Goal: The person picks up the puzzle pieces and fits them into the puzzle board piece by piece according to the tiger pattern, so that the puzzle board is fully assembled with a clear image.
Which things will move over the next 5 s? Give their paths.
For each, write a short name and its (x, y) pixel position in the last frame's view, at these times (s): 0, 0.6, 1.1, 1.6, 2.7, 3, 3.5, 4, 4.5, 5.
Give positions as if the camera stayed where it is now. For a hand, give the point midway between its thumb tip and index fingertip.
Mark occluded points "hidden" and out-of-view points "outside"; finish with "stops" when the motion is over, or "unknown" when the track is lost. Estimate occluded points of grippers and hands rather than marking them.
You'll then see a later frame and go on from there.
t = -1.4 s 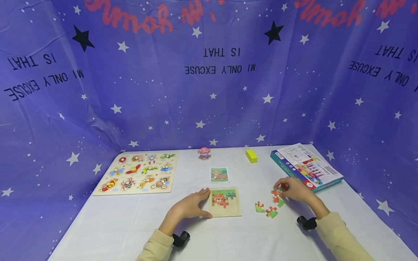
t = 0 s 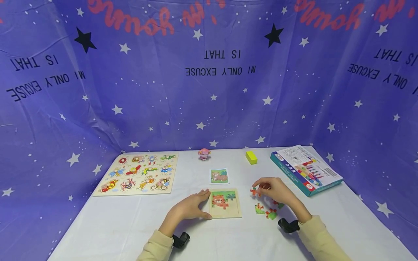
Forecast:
orange and teal puzzle piece: (256, 192) (242, 196) (234, 200) stops
right hand: (255, 190) (241, 194) (232, 199) (229, 200) stops

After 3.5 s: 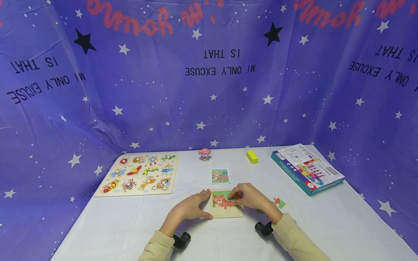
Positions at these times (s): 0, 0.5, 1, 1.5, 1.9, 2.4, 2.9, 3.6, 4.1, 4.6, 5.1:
green corner puzzle piece with tiger paws: (259, 211) (259, 211) (259, 211) (259, 211) (259, 211) (259, 211) (260, 209) (259, 207) (253, 204) (232, 208) (222, 208)
right hand: (230, 203) (229, 203) (229, 203) (231, 203) (231, 202) (242, 197) (255, 206) (256, 209) (250, 202) (229, 204) (219, 205)

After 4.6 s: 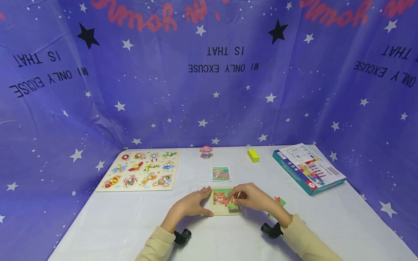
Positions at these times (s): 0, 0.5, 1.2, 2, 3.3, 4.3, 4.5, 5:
green corner puzzle piece with tiger paws: (233, 206) (223, 206) (218, 208) stops
right hand: (230, 202) (220, 203) (216, 205) (216, 206) (218, 204) (230, 201) (239, 202) (261, 211)

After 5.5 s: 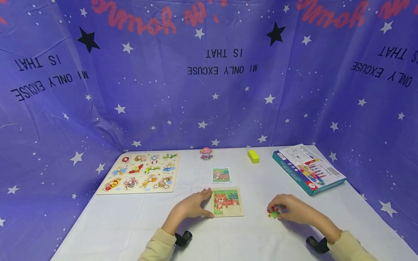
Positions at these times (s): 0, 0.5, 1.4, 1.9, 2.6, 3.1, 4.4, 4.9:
orange and green edge puzzle piece: (274, 213) (273, 212) (272, 212) (270, 211) (250, 208) (234, 208) (227, 210) (227, 210)
right hand: (272, 214) (271, 213) (273, 213) (268, 211) (248, 207) (231, 207) (223, 208) (225, 210)

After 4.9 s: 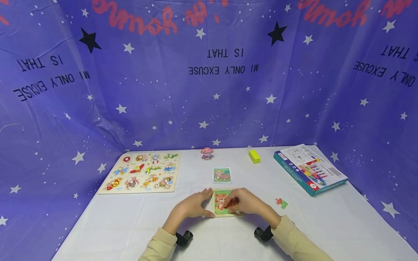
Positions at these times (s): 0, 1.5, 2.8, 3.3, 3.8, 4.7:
green and orange corner puzzle piece: (282, 203) (282, 203) (285, 204) (284, 207) (267, 203) (238, 207)
right hand: (226, 210) (276, 205) (284, 207) (282, 206) (266, 202) (235, 207)

